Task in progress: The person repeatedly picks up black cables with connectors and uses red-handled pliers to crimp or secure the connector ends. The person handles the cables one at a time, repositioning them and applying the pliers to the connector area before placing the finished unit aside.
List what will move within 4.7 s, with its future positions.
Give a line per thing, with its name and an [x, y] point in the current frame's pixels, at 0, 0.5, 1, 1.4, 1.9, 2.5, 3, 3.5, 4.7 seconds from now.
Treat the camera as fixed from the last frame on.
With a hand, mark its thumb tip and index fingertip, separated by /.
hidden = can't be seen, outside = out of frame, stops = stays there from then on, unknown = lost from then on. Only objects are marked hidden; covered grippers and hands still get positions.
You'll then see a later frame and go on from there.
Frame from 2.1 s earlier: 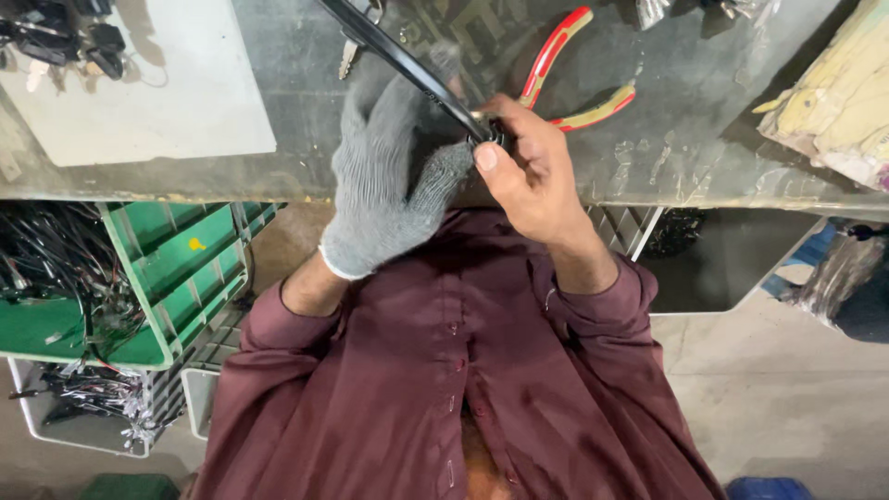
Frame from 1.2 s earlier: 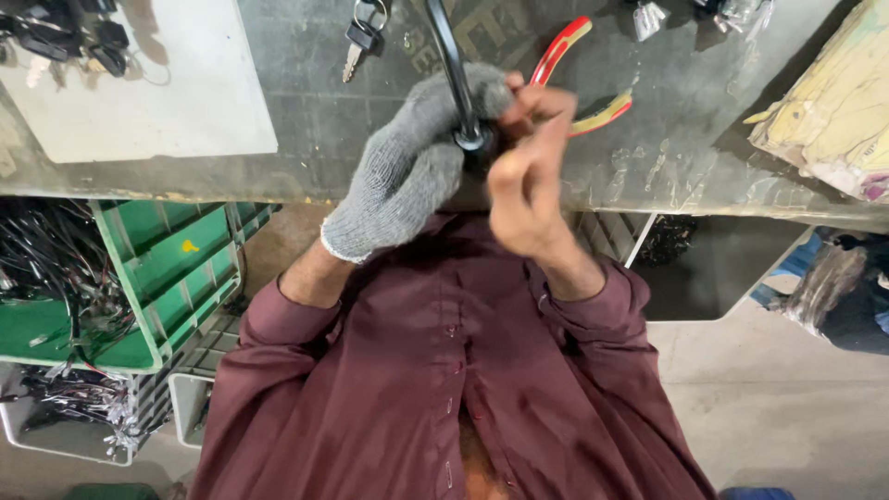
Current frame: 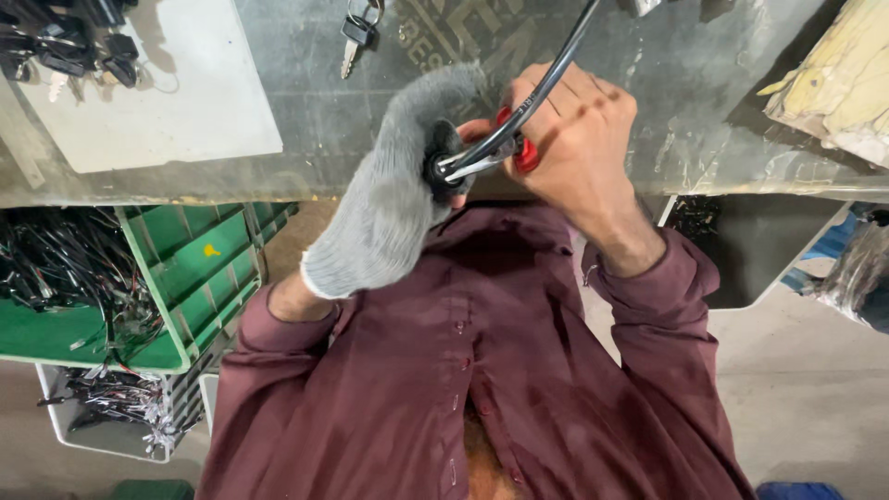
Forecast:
red-handled pliers: [511, 146] [502, 151] [504, 167] [514, 179] [489, 114] [534, 71] stops
black cable with ignition switch: [508, 128] [482, 119] [511, 121] [509, 162] [392, 124] hidden hidden hidden hidden
black cable with ignition switch: hidden hidden hidden hidden hidden [508, 19] [530, 128] [433, 202] [487, 62]
left hand: [455, 176]/[476, 117] [471, 184]/[438, 106] [444, 181]/[448, 123] [474, 224]/[473, 129] [393, 143]/[371, 91] [441, 128]/[384, 45] [441, 184]/[455, 159] [466, 144]/[476, 119] [447, 122]/[471, 89]
right hand: [491, 130]/[524, 115] [490, 150]/[506, 126] [484, 170]/[506, 147] [452, 162]/[487, 132] [467, 127]/[507, 73] [561, 73]/[551, 65] [565, 150]/[522, 155] [450, 219]/[463, 205] [657, 94]/outside

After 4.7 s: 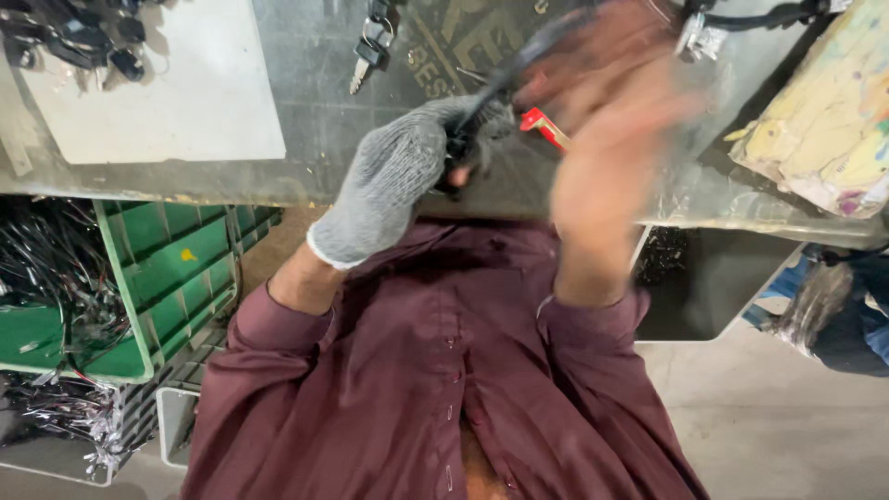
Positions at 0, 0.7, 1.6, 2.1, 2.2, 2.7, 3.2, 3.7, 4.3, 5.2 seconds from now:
red-handled pliers: [532, 119] [532, 119] [532, 119] [532, 119] [532, 119] [532, 119] [532, 119] [596, 135] [512, 175] [496, 180]
black cable with ignition switch: [489, 94] [387, 154] [395, 176] [443, 127] [427, 147] [375, 248] [408, 85] [513, 152] [506, 160] [505, 139]
left hand: [448, 145]/[472, 118] [443, 172]/[438, 149] [483, 189]/[467, 134] [470, 172]/[462, 137] [473, 201]/[489, 156] [449, 259]/[466, 223] [417, 154]/[413, 91] [454, 213]/[473, 167] [464, 247]/[457, 133] [442, 197]/[449, 132]
right hand: [639, 136]/[648, 53] [482, 203]/[491, 151] [493, 184]/[485, 140] [498, 179]/[478, 173] [493, 193]/[474, 183] [470, 250]/[440, 228] [442, 198]/[475, 118] [531, 152]/[543, 114] [475, 166]/[508, 146] [475, 195]/[509, 169]

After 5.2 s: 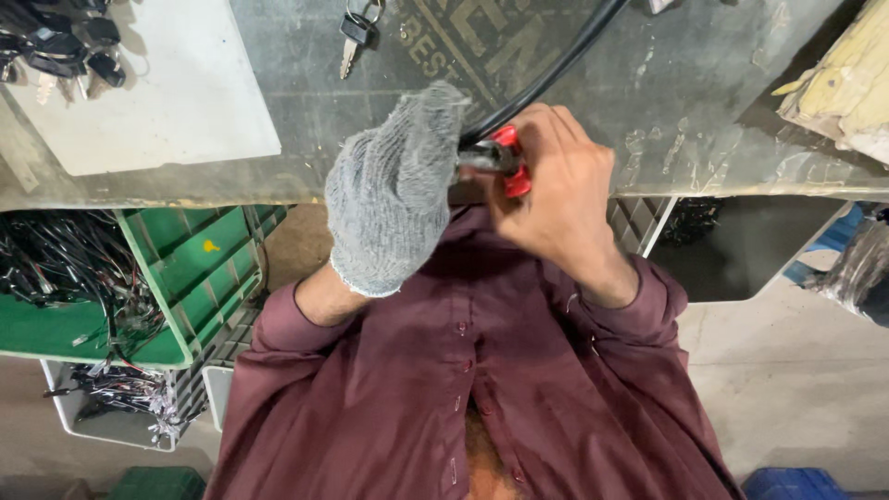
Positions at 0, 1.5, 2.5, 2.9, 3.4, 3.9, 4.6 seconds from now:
red-handled pliers: [503, 158] [516, 162] [489, 86] stops
black cable with ignition switch: [511, 110] [524, 174] hidden hidden hidden hidden hidden
black cable with ignition switch: hidden hidden outside [521, 118] [420, 207] [460, 140] [557, 260]
left hand: [447, 178]/[448, 108] [471, 217]/[516, 139] [404, 93]/outside [459, 196]/[467, 157] [436, 134]/[449, 86] [458, 196]/[459, 117] [540, 283]/[549, 242]
right hand: [483, 173]/[518, 143] [439, 142]/[495, 124] [578, 12]/outside [571, 72]/[526, 57] [442, 247]/[440, 234] [490, 222]/[484, 161] outside/[750, 276]

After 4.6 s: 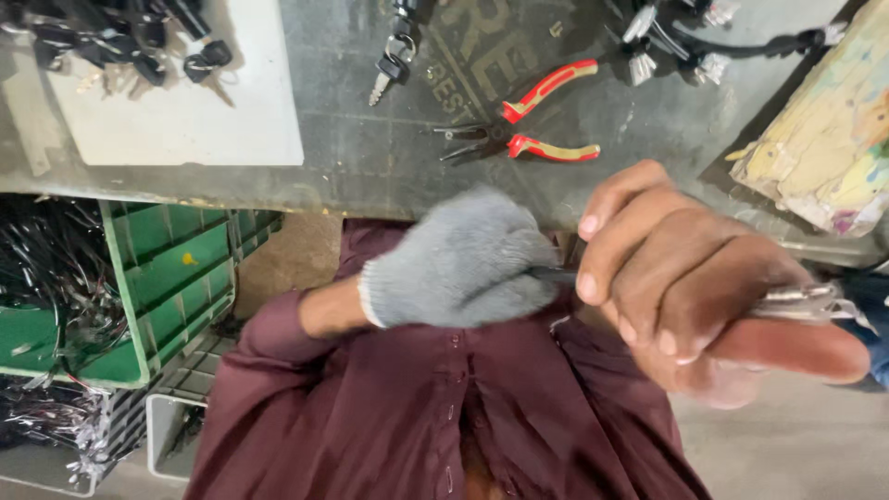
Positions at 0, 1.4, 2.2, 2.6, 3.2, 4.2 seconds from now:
red-handled pliers: [506, 131] [506, 131] [506, 131] [506, 131] [506, 131] [516, 184]
black cable with ignition switch: [558, 276] [395, 173] [454, 140] [429, 203] [439, 120] [518, 182]
left hand: [540, 299]/[548, 264] [466, 181]/[439, 126] [477, 198]/[486, 142] [481, 248]/[500, 205] [452, 181]/[465, 124] [475, 237]/[477, 156]
right hand: [879, 318]/[720, 291] [478, 181]/[494, 141] [489, 195]/[477, 184] [490, 239]/[473, 209] [460, 231]/[504, 127] [466, 186]/[515, 169]

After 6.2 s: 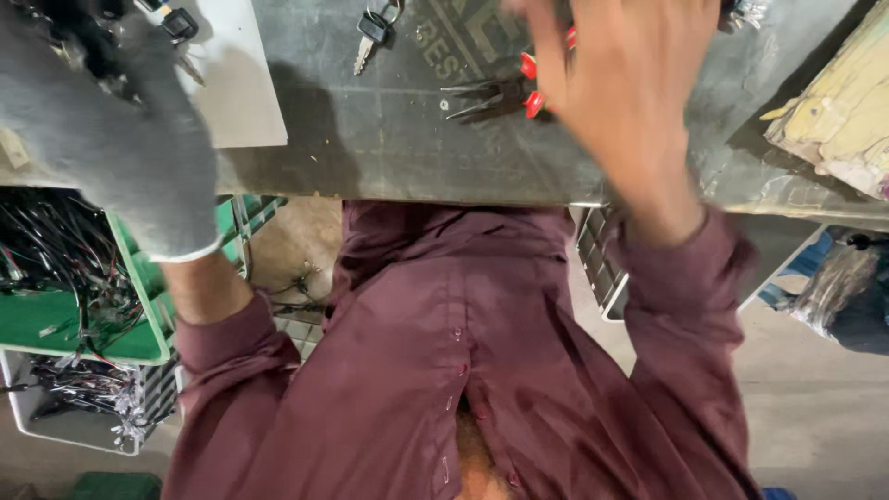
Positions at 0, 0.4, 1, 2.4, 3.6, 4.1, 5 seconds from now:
black cable with ignition switch: hidden outside [479, 152] [559, 203] [406, 133] [442, 93] [466, 86]
left hand: [146, 67]/outside [362, 70]/outside [428, 171]/[440, 137] [499, 213]/[503, 184] [474, 166]/[443, 104] [481, 152]/[465, 84] [483, 168]/[494, 141]

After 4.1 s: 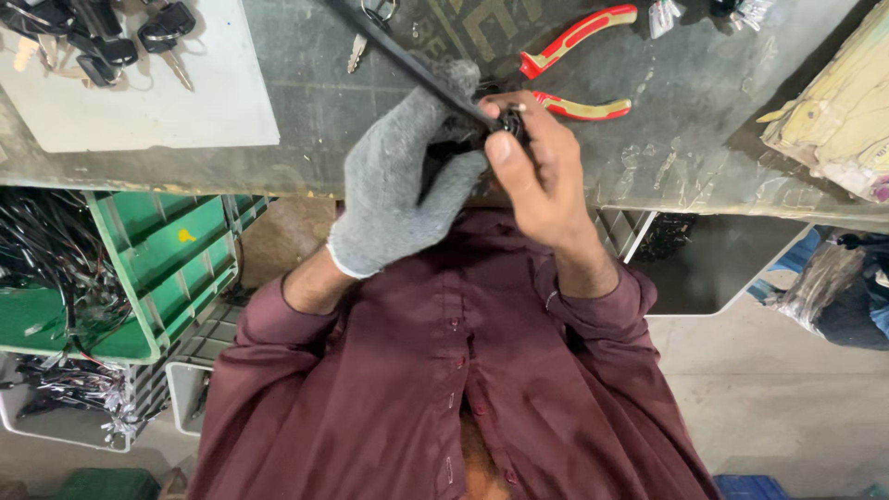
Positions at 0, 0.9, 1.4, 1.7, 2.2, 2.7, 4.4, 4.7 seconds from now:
red-handled pliers: [525, 81] [525, 81] [531, 88] [582, 148] [518, 142] [507, 158] [538, 81] [538, 81]
black cable with ignition switch: [442, 92] [467, 84] [463, 82] [540, 141] [517, 126] [509, 123] hidden hidden
left hand: [482, 152]/[466, 83] [484, 169]/[495, 142] [439, 155]/[455, 126] [480, 203]/[490, 146] [466, 202]/[462, 143] [461, 186]/[453, 105] [231, 40]/outside [365, 73]/outside
right hand: [495, 140]/[483, 118] [494, 170]/[503, 107] [513, 121]/[557, 51] [532, 134]/[543, 106] [487, 120]/[519, 108] [496, 157]/[513, 130] unknown

